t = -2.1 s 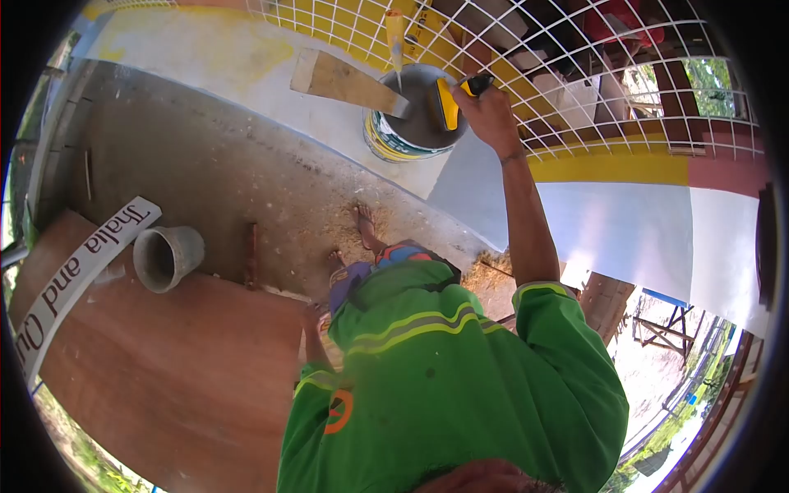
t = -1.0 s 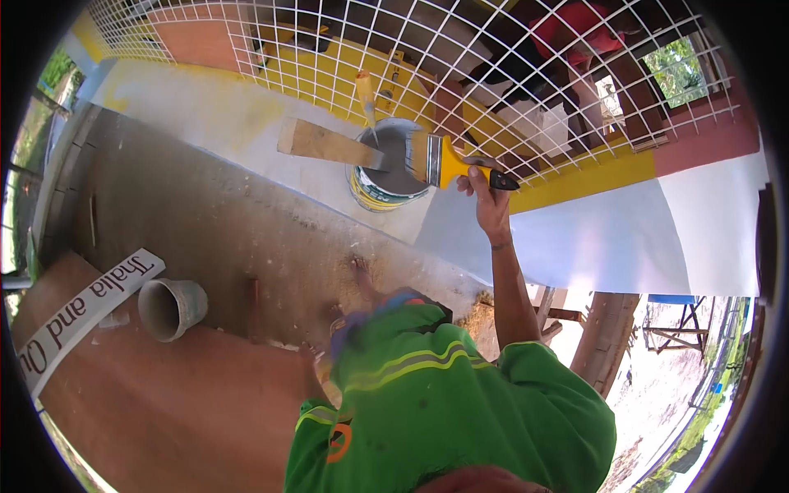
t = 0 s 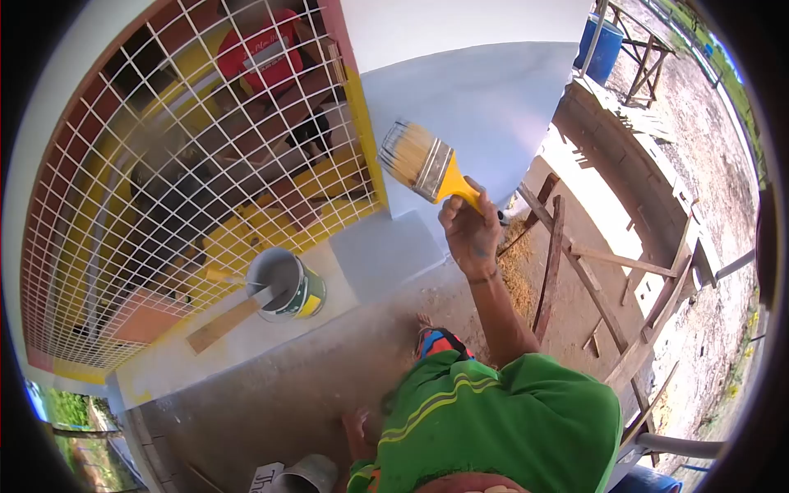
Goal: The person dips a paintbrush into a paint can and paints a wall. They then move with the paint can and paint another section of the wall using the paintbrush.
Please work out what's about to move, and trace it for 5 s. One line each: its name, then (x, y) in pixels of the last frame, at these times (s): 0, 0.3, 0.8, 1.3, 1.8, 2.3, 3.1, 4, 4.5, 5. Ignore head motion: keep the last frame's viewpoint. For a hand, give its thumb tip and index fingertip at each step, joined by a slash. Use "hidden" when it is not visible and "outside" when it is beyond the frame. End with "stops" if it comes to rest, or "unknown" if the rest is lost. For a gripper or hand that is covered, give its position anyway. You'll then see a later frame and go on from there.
wide paintbrush with yellow and black handle: (444, 176) (526, 119) (507, 87) (481, 100) (495, 87) (484, 80) (486, 76) (490, 75) (493, 75) (499, 74)
left hand: (351, 404)/(357, 402) (342, 287)/(350, 300) (296, 67)/(282, 67) (295, 78)/(286, 81) (302, 73)/(289, 77) (293, 74)/(282, 82) stops
right hand: (489, 194)/(465, 181) (552, 149)/(544, 137) (521, 106)/(525, 102) (505, 115)/(504, 104) (517, 100)/(513, 86) (509, 92)/(504, 80) (510, 88)/(505, 78) (515, 86)/(510, 78) (518, 86)/(513, 78) (524, 83)/(518, 76)

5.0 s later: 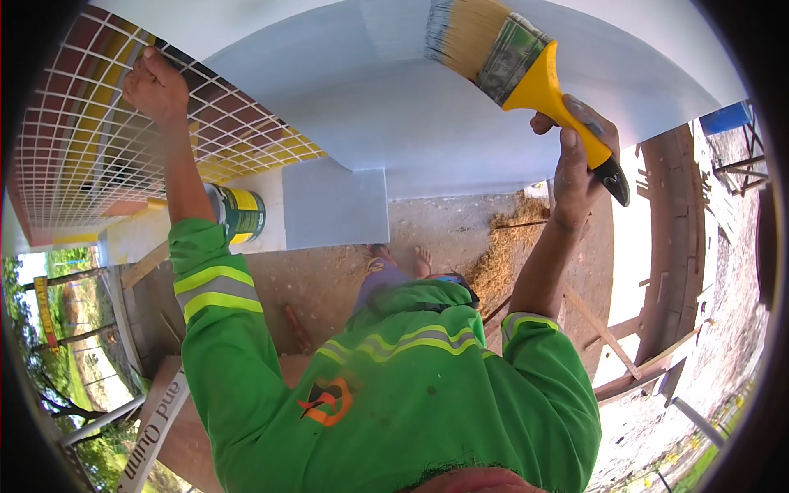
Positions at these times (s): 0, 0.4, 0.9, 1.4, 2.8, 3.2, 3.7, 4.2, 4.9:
wide paintbrush with yellow and black handle: (528, 76) (549, 81) (571, 144) (474, 81) (517, 70) (528, 74) (553, 81) (555, 167) (465, 68)
right hand: (571, 127)/(571, 100) (586, 133)/(588, 105) (616, 210)/(607, 168) (526, 140)/(523, 105) (562, 125)/(561, 99) (572, 129)/(572, 102) (593, 140)/(591, 108) (595, 223)/(592, 192) (546, 96)/(507, 80)

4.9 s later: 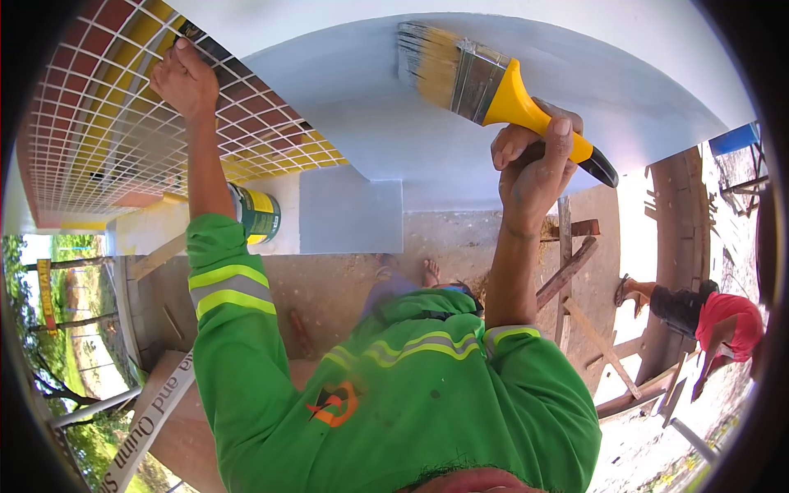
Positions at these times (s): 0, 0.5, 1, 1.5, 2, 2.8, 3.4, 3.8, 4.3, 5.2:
wide paintbrush with yellow and black handle: (498, 91) (507, 82) (529, 84) (541, 87) (555, 90) (623, 196) (507, 165) (477, 124) (491, 95) (533, 100)
right hand: (570, 122)/(535, 105) (573, 110)/(545, 101) (595, 119)/(557, 96) (604, 125)/(566, 100) (613, 130)/(573, 104) (653, 226)/(636, 211) (541, 222)/(548, 190) (518, 192)/(511, 157) (528, 159)/(525, 124) (560, 159)/(564, 128)

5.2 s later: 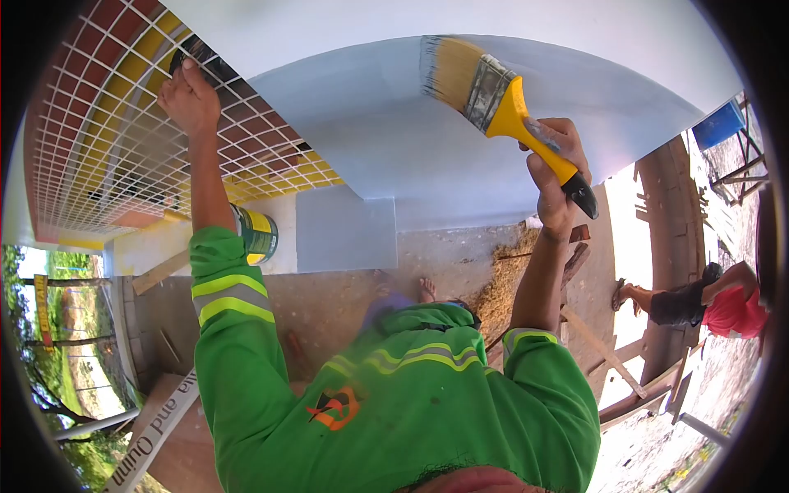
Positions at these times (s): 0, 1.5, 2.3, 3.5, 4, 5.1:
wide paintbrush with yellow and black handle: (503, 106) (542, 112) (508, 118) (313, 286) (255, 292) (277, 417)
left hand: (190, 64)/(197, 68) (189, 63)/(195, 69) (194, 69)/(192, 70) (103, 305)/(103, 281) (191, 316)/(199, 320) (252, 279)/(259, 283)
right hand: (531, 156)/(533, 128) (566, 158)/(570, 135) (537, 172)/(536, 142) (324, 311)/(332, 292) (258, 295)/(265, 289) (274, 412)/(280, 415)

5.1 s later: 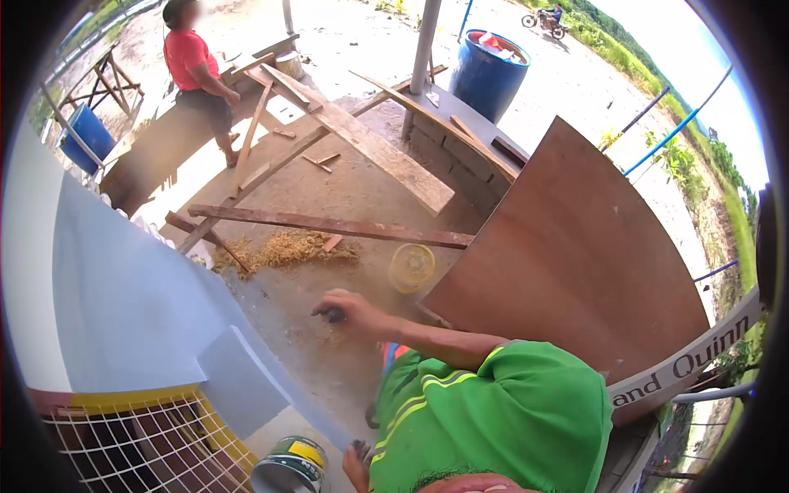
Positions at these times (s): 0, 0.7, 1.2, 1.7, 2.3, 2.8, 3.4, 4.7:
wide paintbrush with yellow and black handle: (333, 314) (380, 265) (367, 252) (368, 243) (386, 245) (379, 252) (410, 277) (415, 281)
left hand: (342, 446)/(350, 440) (323, 439)/(335, 436) (309, 449)/(318, 448) (301, 451)/(307, 452) (297, 458)/(301, 459) (298, 467)/(301, 469) (303, 480)/(305, 484) outside
right hand: (334, 322)/(321, 312) (371, 272)/(368, 263) (365, 261)/(362, 250) (365, 253)/(363, 243) (382, 251)/(379, 244) (378, 258)/(375, 251) (409, 282)/(408, 277) (418, 287)/(422, 283)

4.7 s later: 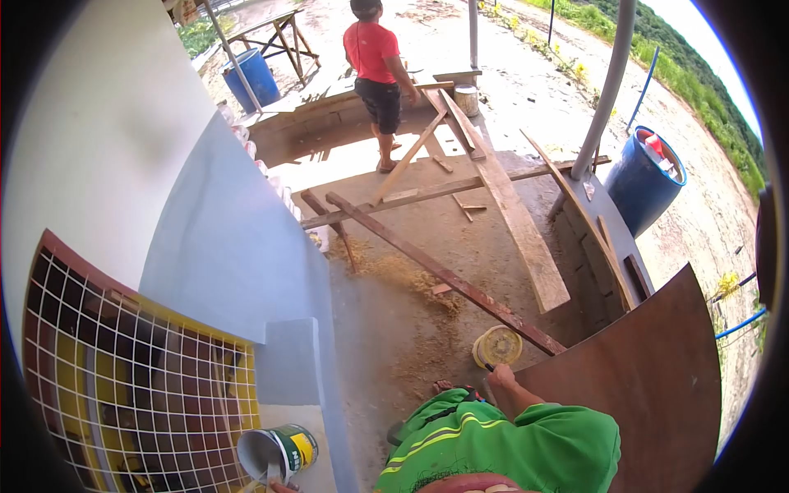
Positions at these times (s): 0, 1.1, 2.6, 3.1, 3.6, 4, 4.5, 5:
wide paintbrush with yellow and black handle: (491, 367) (488, 367) (488, 361) (487, 359) (489, 357) (490, 352) (501, 348) (501, 347)
left hand: (277, 476)/(279, 481) (277, 483)/(276, 486) (273, 481)/(278, 482) (273, 479)/(279, 481) (271, 475)/(278, 478) (271, 473)/(275, 476) (265, 474)/(266, 476) (262, 475)/(261, 479)
right hand: (490, 374)/(495, 372) (488, 374)/(493, 372) (485, 367)/(490, 366) (485, 365)/(490, 365) (487, 362)/(493, 363) (486, 356)/(493, 357) (498, 353)/(503, 353) (498, 352)/(501, 354)

